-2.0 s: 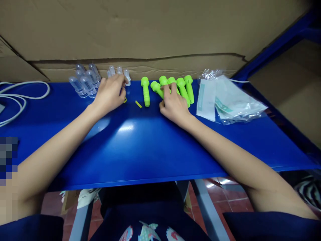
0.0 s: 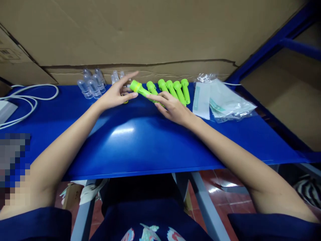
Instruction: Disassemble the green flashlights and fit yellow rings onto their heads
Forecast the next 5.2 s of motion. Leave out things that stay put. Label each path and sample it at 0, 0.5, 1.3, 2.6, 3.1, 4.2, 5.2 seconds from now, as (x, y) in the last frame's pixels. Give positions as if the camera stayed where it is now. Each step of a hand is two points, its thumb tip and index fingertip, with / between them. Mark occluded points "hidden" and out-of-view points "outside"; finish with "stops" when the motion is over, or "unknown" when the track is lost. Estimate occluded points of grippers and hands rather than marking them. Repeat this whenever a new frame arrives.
green flashlight: (143, 92) (146, 97) (146, 102) (157, 107) (187, 75) (140, 89) (145, 89)
yellow ring: (138, 88) (140, 97) (142, 103) (149, 110) (119, 93) hidden hidden
left hand: (139, 99)/(139, 80) (143, 106)/(142, 92) (146, 111)/(140, 99) (148, 117)/(136, 115) (124, 96)/(117, 98) (119, 95)/(121, 95) (124, 101)/(124, 96)
right hand: (156, 105)/(146, 96) (151, 102)/(149, 95) (152, 105)/(148, 98) (156, 106)/(154, 99) (184, 82)/(181, 77) (146, 97)/(146, 94) (188, 88)/(189, 86)

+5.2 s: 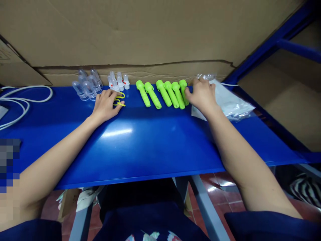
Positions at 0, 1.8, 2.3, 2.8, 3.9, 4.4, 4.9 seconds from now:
green flashlight: (185, 92) (162, 84) (149, 98) (151, 96) (146, 101) stops
yellow ring: hidden (118, 98) (122, 97) (125, 100) stops
left hand: (122, 102)/(122, 97) (122, 96)/(120, 92) (129, 96)/(121, 86) (132, 101)/(124, 92) (132, 102)/(124, 86) (131, 103)/(121, 81) (133, 106)/(112, 70)
right hand: (187, 89)/(188, 87) (166, 94)/(168, 87) (155, 105)/(154, 97) (156, 103)/(156, 95) (152, 108)/(150, 99) stops

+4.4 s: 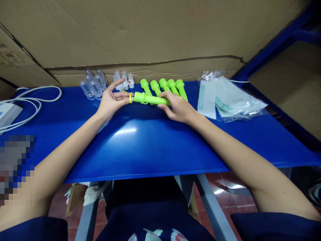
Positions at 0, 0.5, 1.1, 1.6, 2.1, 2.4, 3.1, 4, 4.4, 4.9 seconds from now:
yellow ring: (131, 98) (130, 99) (132, 102) (134, 104) (134, 105) (134, 103) (135, 103) (135, 102) (136, 103) (137, 106)
left hand: (135, 101)/(126, 80) (137, 104)/(117, 70) (139, 106)/(114, 66) (142, 107)/(106, 65) (142, 107)/(103, 69) (139, 107)/(111, 70) (140, 106)/(118, 73) (140, 103)/(125, 78) (142, 104)/(129, 82) (142, 107)/(137, 93)
right hand: (156, 106)/(155, 99) (156, 106)/(154, 98) (156, 106)/(151, 99) (158, 110)/(149, 100) (157, 111)/(148, 101) (158, 110)/(149, 100) (159, 109)/(150, 98) (160, 108)/(151, 98) (155, 112)/(150, 97) (157, 108)/(154, 101)

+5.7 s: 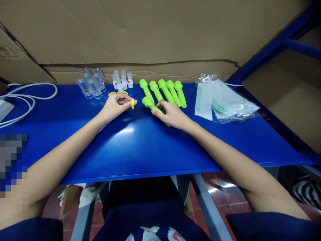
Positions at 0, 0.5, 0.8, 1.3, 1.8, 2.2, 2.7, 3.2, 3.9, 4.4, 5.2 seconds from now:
green flashlight: (154, 108) (152, 113) (152, 116) (152, 116) (140, 119) (134, 117) (144, 112) (144, 109) (144, 111) (139, 114) (134, 121)
yellow ring: (133, 104) (140, 106) (145, 108) (152, 103) (145, 110) (147, 109) (155, 100) (153, 101) (152, 101) (151, 102) (147, 105)
left hand: (139, 104)/(133, 104) (146, 108)/(135, 110) (150, 107)/(140, 109) (140, 104)/(138, 99) (140, 108)/(138, 105) (141, 109)/(136, 112) (143, 112)/(148, 108) (143, 110)/(152, 100) (151, 111)/(149, 102) (152, 113)/(145, 103) (152, 115)/(138, 106)
right hand: (152, 111)/(155, 111) (147, 114)/(151, 108) (149, 110)/(141, 106) (147, 105)/(151, 108) (138, 116)/(144, 117) (140, 114)/(148, 116) (153, 103)/(152, 106) (153, 105)/(146, 103) (147, 113)/(153, 104) (148, 114)/(152, 105) (143, 116)/(152, 110)

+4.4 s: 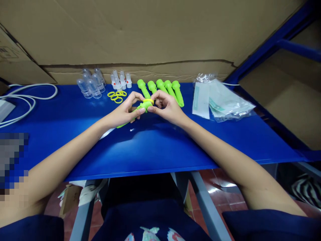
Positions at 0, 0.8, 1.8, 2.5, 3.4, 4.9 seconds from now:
green flashlight: (136, 112) (131, 119) (132, 118) (132, 116) (132, 115) (140, 111)
yellow ring: (148, 101) (145, 104) (142, 101) (143, 100) (144, 101) (144, 95)
left hand: (150, 112)/(143, 103) (149, 113)/(136, 105) (148, 103)/(135, 101) (150, 103)/(137, 99) (145, 95)/(139, 98) (143, 100)/(137, 97)
right hand: (146, 113)/(150, 104) (140, 114)/(150, 109) (140, 108)/(146, 108) (143, 104)/(148, 105) (143, 108)/(147, 109) (137, 115)/(148, 98)

